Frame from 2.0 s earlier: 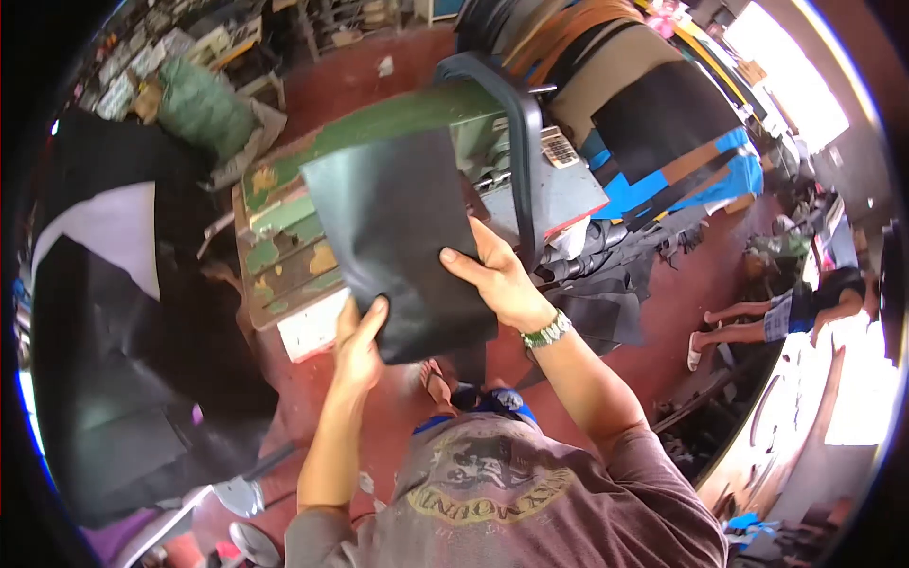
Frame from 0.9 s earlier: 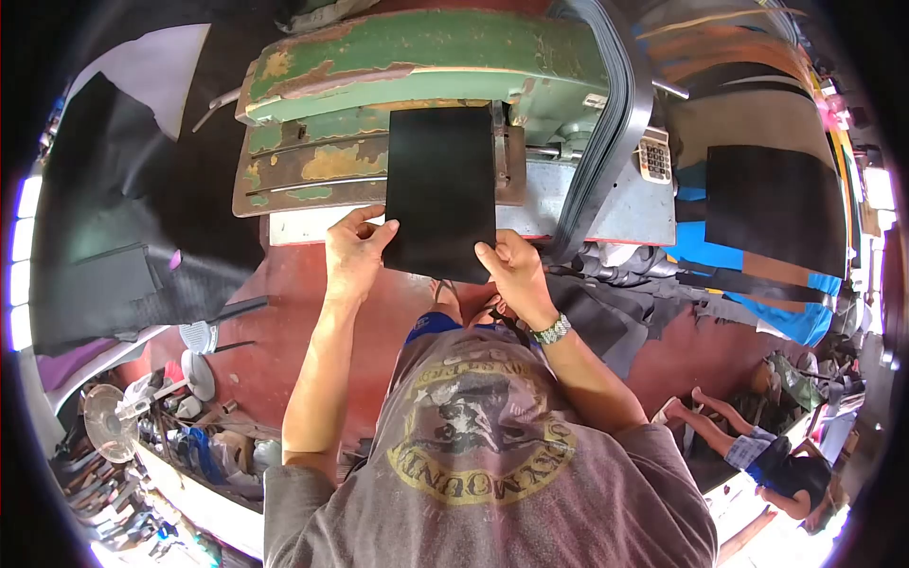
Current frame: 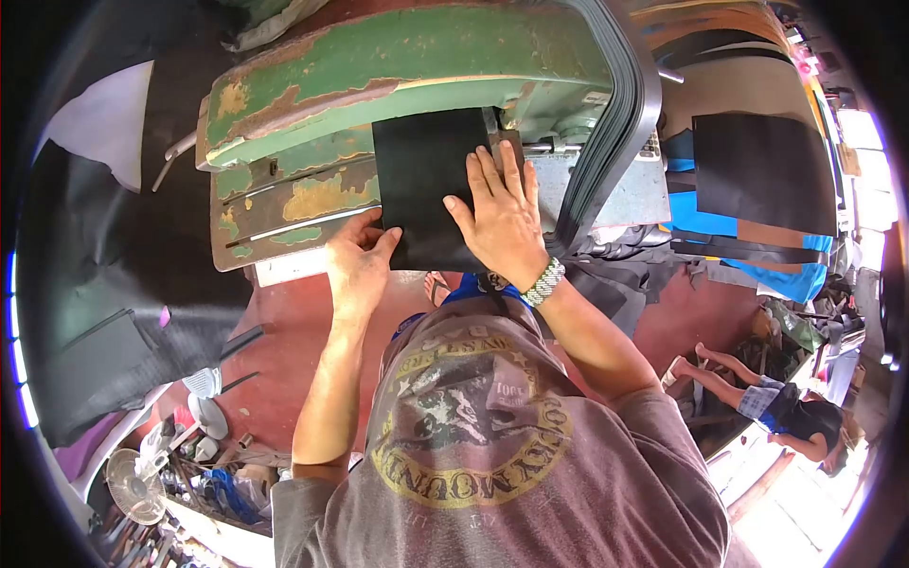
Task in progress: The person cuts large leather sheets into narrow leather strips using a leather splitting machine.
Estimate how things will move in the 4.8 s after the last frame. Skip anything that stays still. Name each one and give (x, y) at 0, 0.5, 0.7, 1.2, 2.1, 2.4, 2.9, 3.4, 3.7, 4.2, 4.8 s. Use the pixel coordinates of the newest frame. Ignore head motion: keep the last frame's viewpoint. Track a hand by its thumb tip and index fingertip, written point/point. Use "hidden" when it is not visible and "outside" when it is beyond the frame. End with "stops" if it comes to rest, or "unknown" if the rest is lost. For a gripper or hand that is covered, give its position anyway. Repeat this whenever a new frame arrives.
left hand: (393, 232)/(380, 212) (394, 223)/(378, 205) (394, 222)/(377, 203) (405, 219)/(392, 171) (426, 212)/(405, 161) unknown

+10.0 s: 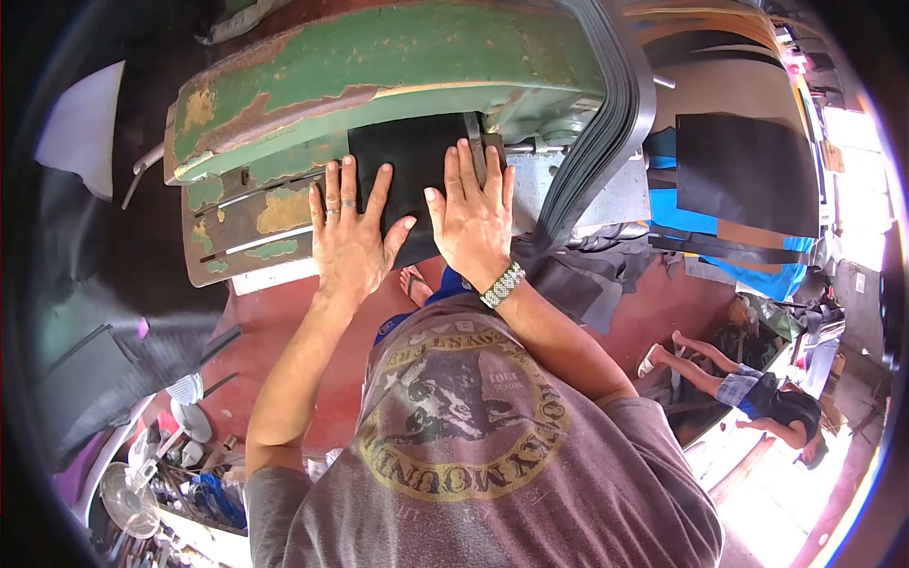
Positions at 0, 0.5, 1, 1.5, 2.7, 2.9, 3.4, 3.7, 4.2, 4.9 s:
left hand: (409, 218)/(387, 166) (408, 216)/(386, 164) (408, 206)/(386, 154) (406, 207)/(385, 154) (405, 207)/(388, 158) (404, 208)/(388, 157) (405, 209)/(389, 158) (406, 209)/(390, 159) (406, 220)/(402, 179) (407, 214)/(403, 173)

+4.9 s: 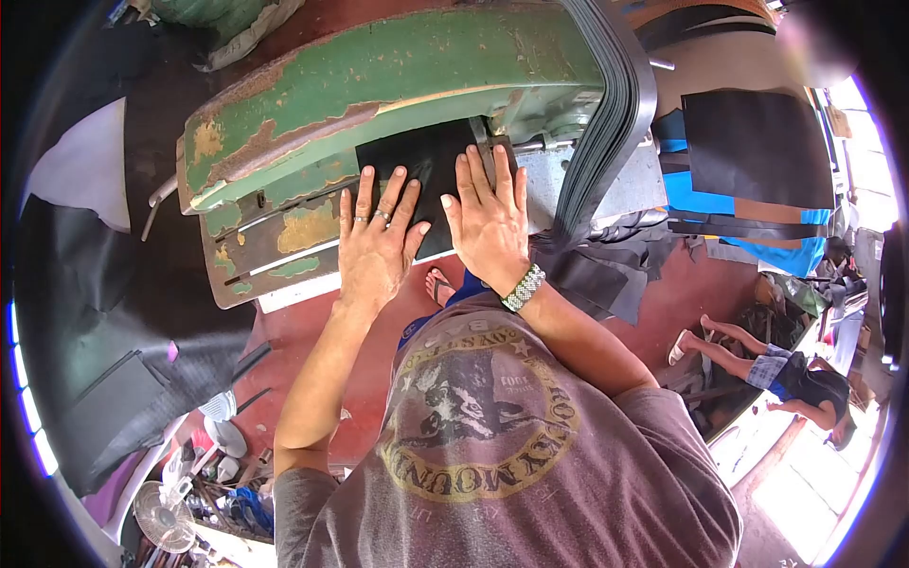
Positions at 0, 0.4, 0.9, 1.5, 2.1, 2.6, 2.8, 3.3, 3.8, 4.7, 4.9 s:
black leather sheet: (428, 183) (427, 181) (426, 181) (426, 180) (424, 179) (432, 175) (432, 172) (438, 169) (434, 164) stops

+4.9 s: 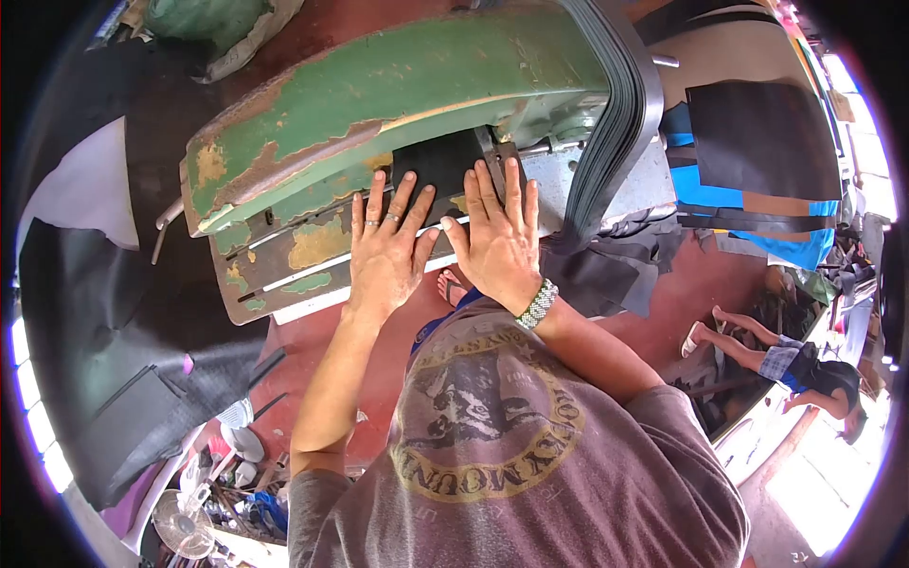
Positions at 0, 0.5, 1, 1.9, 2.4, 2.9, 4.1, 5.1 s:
black leather sheet: (440, 170) (439, 166) (437, 170) (436, 164) (437, 164) (427, 126) hidden hidden
bunch of black leather strips: hidden hidden hidden hidden hidden hidden (393, 71) outside
left hand: (431, 229)/(430, 191) (432, 226)/(426, 186) (434, 230)/(427, 188) (432, 233)/(426, 190) (435, 229)/(423, 183) (421, 269)/(434, 229) (380, 55)/(384, 79) outside

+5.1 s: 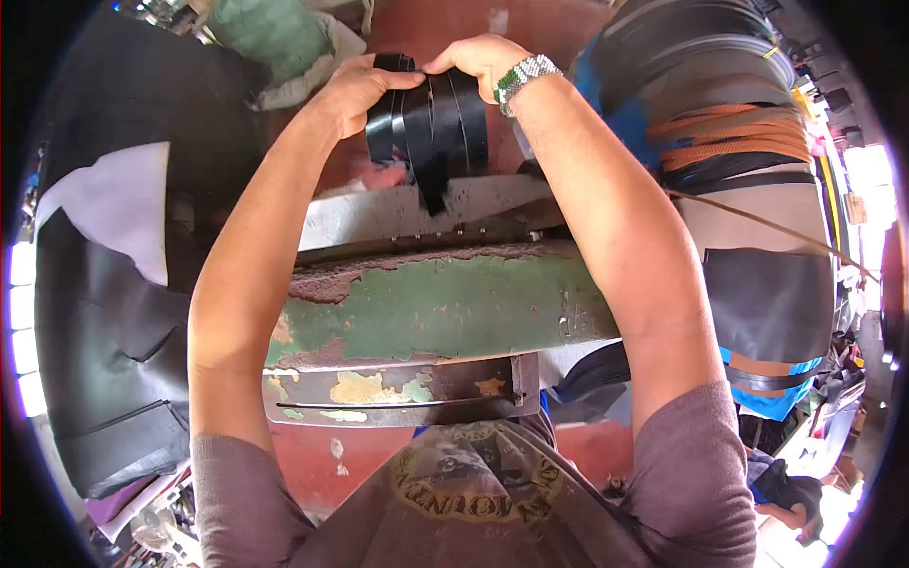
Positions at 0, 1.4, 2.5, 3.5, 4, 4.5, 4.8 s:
bunch of black leather strips: (428, 121) (494, 436) (563, 432) (697, 207) (640, 266) (622, 330) (647, 380)
left hand: (422, 78)/(409, 69) (481, 436)/(498, 425) (555, 519)/(571, 493) (508, 8)/(485, 15) (561, 51)/(537, 46) (512, 127)/(535, 114) (623, 240)/(670, 234)
right hand: (417, 65)/(426, 69) (531, 472)/(530, 442) (581, 471)/(605, 456) (754, 477)/(808, 410) (645, 556)/(662, 548) (620, 566)/(644, 564) (613, 535)/(627, 544)

